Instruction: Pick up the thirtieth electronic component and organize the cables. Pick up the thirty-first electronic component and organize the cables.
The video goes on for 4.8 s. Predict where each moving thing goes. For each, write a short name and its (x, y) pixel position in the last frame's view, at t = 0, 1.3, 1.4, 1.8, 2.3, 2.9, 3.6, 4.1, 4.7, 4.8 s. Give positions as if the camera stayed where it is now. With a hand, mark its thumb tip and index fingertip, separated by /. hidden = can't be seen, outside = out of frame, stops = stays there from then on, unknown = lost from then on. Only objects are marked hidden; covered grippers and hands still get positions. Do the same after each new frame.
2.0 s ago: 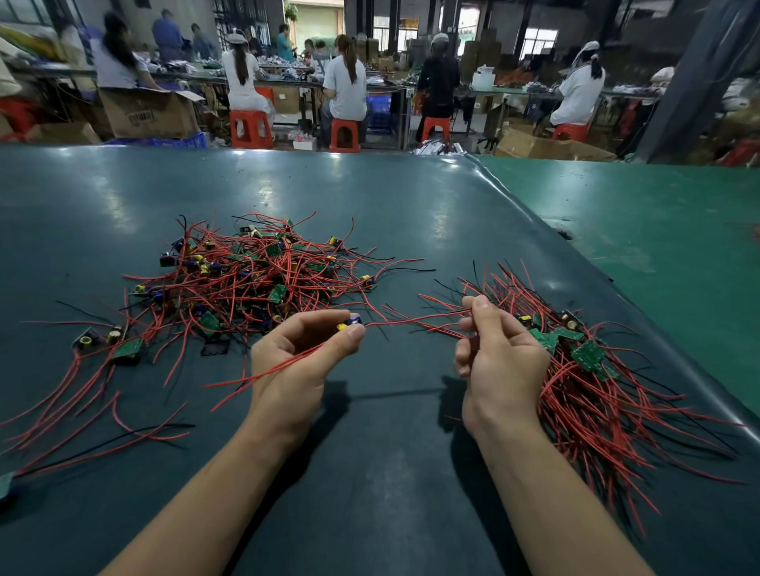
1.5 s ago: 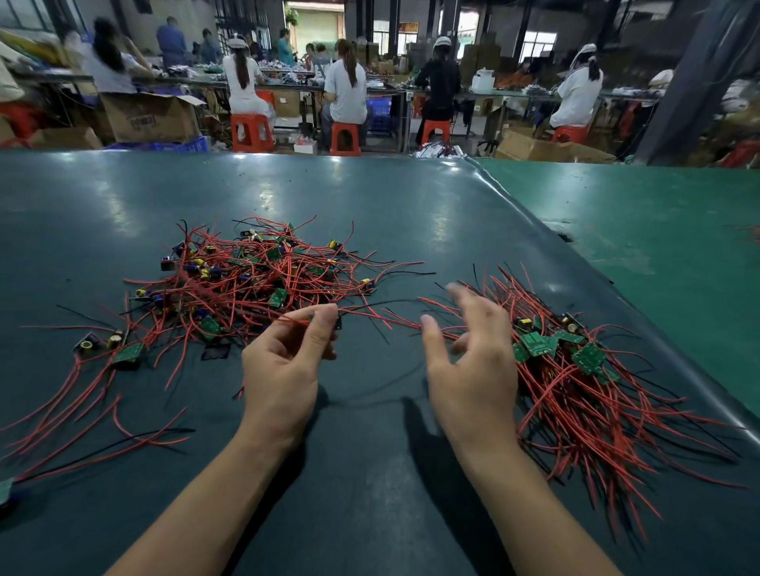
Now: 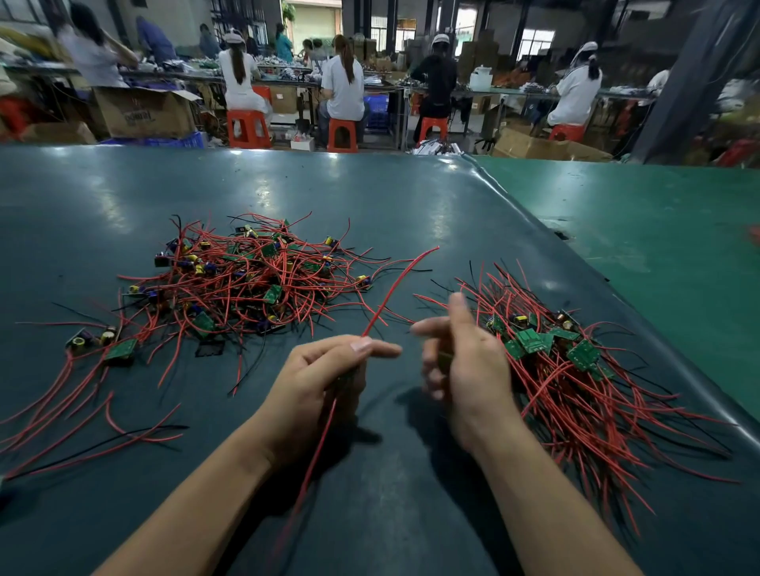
small circuit board with red and black wires: (344, 374) (671, 387) stops
small circuit board with red and black wires: hidden hidden hidden (275, 327) (346, 305) (385, 349) (346, 343) (375, 383) (378, 398) (378, 398)
left hand: (376, 347)/(401, 358) (310, 344)/(289, 321) (303, 343)/(292, 322) (296, 338)/(289, 311) (338, 322)/(342, 303) (320, 303)/(357, 313) (351, 322)/(374, 340) (391, 354)/(405, 386) (396, 371)/(408, 404) (395, 372)/(404, 404)
right hand: (451, 292)/(411, 327) (491, 315)/(480, 310) (482, 316)/(470, 312) (467, 315)/(455, 314) (400, 335)/(395, 335) (389, 325)/(381, 329) (383, 330)/(374, 321) (384, 331)/(374, 348) (423, 307)/(415, 327) (429, 306)/(420, 317)

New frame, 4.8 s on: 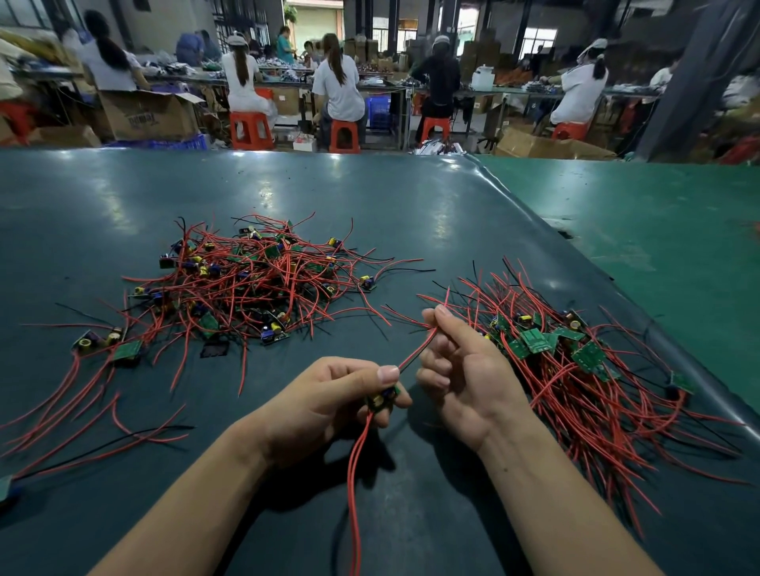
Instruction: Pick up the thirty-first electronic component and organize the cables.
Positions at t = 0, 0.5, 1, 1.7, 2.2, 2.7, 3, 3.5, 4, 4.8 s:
small circuit board with red and black wires: (382, 398) (376, 392) (376, 391) (373, 373) (375, 389) (371, 391) (375, 380) (367, 365) (383, 348) (542, 321)
left hand: (399, 372)/(409, 405) (396, 365)/(406, 398) (391, 365)/(405, 399) (384, 348)/(399, 374) (394, 366)/(400, 398) (395, 372)/(393, 401) (385, 352)/(402, 384) (384, 341)/(397, 367) (347, 315)/(376, 331) (315, 310)/(335, 327)
right hand: (433, 306)/(424, 317) (444, 304)/(432, 310) (451, 314)/(444, 309) (382, 335)/(383, 360) (440, 307)/(428, 315) (485, 302)/(471, 310) (397, 320)/(378, 337) (467, 294)/(439, 313) (371, 343)/(366, 363) (550, 291)/(487, 303)

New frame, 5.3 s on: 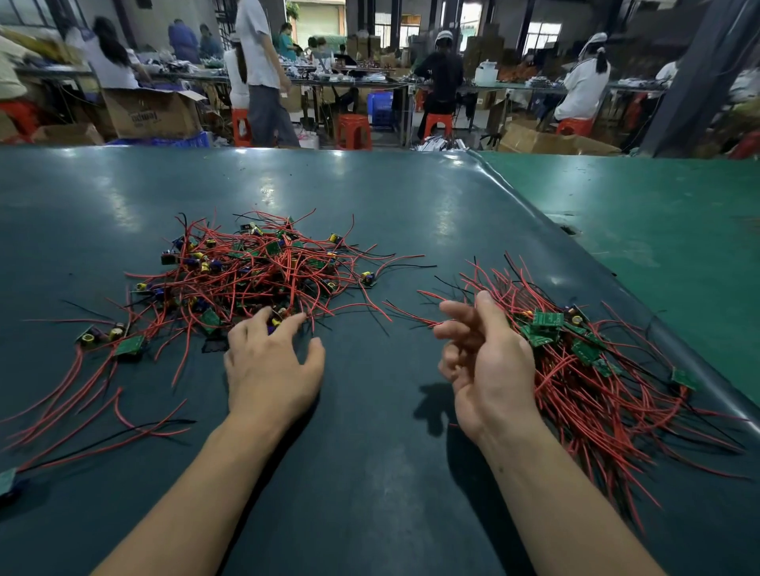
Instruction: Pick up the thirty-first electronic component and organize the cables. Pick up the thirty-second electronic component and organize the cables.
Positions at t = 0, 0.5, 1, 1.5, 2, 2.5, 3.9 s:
small circuit board with red and black wires: (278, 319) (305, 323) (395, 334) (365, 331) (343, 342) (374, 374) (385, 426)
left hand: (316, 334)/(299, 308) (328, 319)/(321, 306) (378, 333)/(373, 346) (359, 323)/(376, 326) (343, 307)/(363, 318) (390, 347)/(376, 357) (416, 412)/(377, 395)
right hand: (476, 291)/(442, 309) (438, 304)/(415, 323) (403, 311)/(406, 318) (362, 343)/(381, 334) (394, 318)/(384, 335) (389, 326)/(385, 343) (442, 301)/(433, 308)

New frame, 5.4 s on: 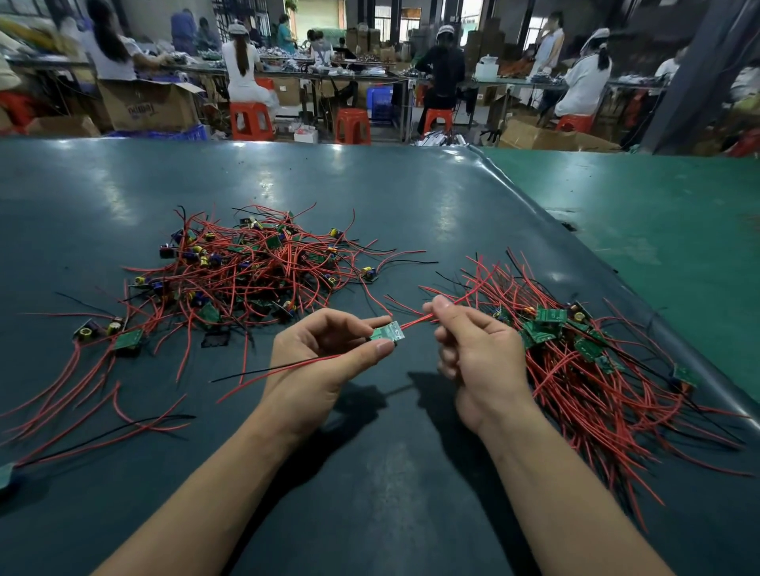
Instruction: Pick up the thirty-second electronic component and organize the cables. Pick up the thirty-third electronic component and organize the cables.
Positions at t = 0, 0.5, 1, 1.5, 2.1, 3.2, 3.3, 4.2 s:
small circuit board with red and black wires: (387, 334) (392, 338) (378, 324) (371, 331) (477, 297) stops
small circuit board with red and black wires: (283, 310) (283, 310) (283, 310) (283, 310) (283, 310) (283, 310) (284, 311) (384, 333)
left hand: (386, 352)/(366, 338) (398, 361)/(372, 344) (381, 344)/(362, 321) (359, 321)/(360, 315) (331, 316)/(335, 320) (301, 330)/(281, 292) (298, 327)/(283, 298) (392, 353)/(392, 308)
right hand: (432, 298)/(424, 310) (491, 284)/(479, 292) (500, 285)/(471, 287) (361, 340)/(376, 327) (477, 302)/(466, 312) (431, 306)/(418, 327) (429, 307)/(416, 328) (391, 309)/(359, 326)

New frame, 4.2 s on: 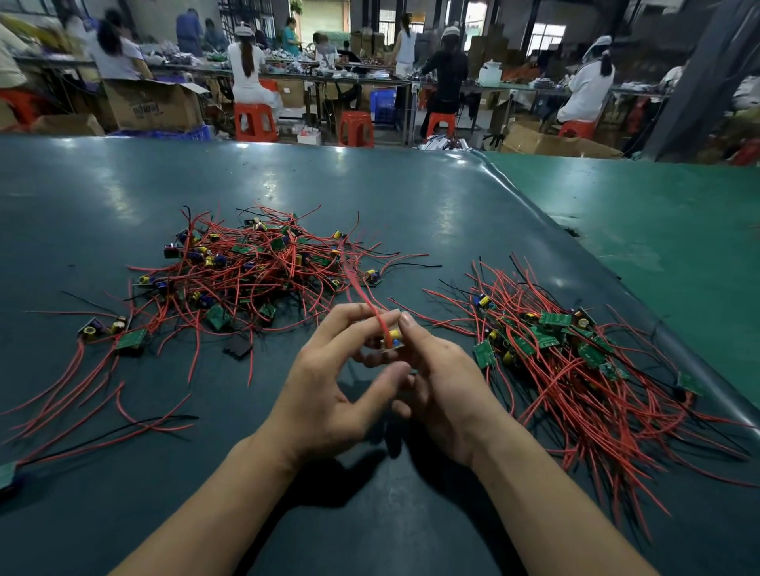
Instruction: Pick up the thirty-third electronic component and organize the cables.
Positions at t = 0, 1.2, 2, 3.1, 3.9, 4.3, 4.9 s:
small circuit board with red and black wires: (391, 337) (375, 339) (371, 333) (392, 342) (401, 361) (381, 338) (368, 321)
left hand: (397, 357)/(397, 312) (374, 346)/(381, 327) (364, 316)/(367, 354) (394, 340)/(388, 335) (400, 358)/(398, 355) (381, 338)/(376, 331) (374, 327)/(364, 320)
right hand: (395, 313)/(363, 329) (397, 321)/(390, 333) (395, 324)/(387, 325) (446, 302)/(433, 324) (462, 304)/(475, 339) (391, 323)/(381, 325) (478, 291)/(458, 299)

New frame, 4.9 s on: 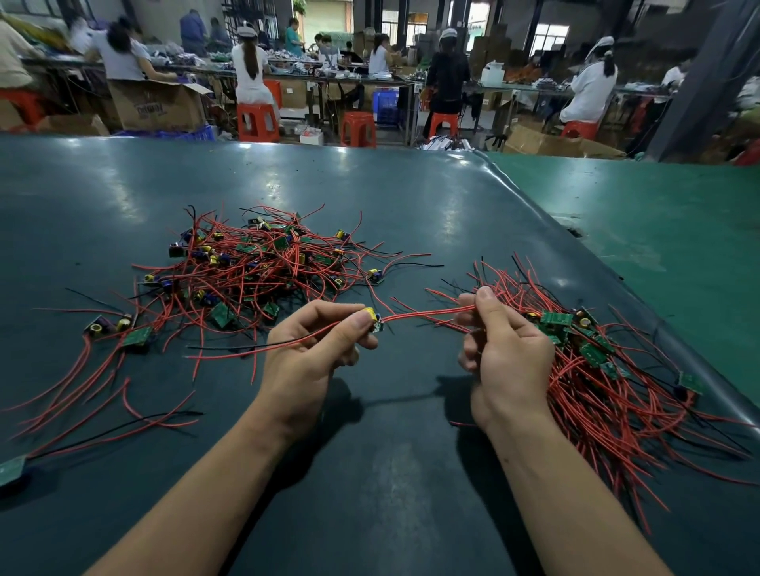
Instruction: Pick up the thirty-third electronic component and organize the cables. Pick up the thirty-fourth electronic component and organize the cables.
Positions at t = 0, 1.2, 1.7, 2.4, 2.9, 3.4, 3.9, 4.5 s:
small circuit board with red and black wires: (372, 319) (384, 389) (366, 403) (458, 286) (491, 303) (521, 319) stops
left hand: (377, 325)/(368, 318) (409, 366)/(410, 382) (411, 391)/(394, 404) (284, 278)/(326, 295) (315, 331)/(300, 313) (265, 324)/(228, 296) (291, 327)/(263, 309) (280, 277)/(277, 309)
right hand: (480, 290)/(461, 298) (389, 333)/(385, 344) (474, 295)/(459, 303) (457, 285)/(459, 290) (512, 314)/(492, 306) (444, 314)/(426, 318) (438, 316)/(423, 320) (403, 322)/(384, 342)

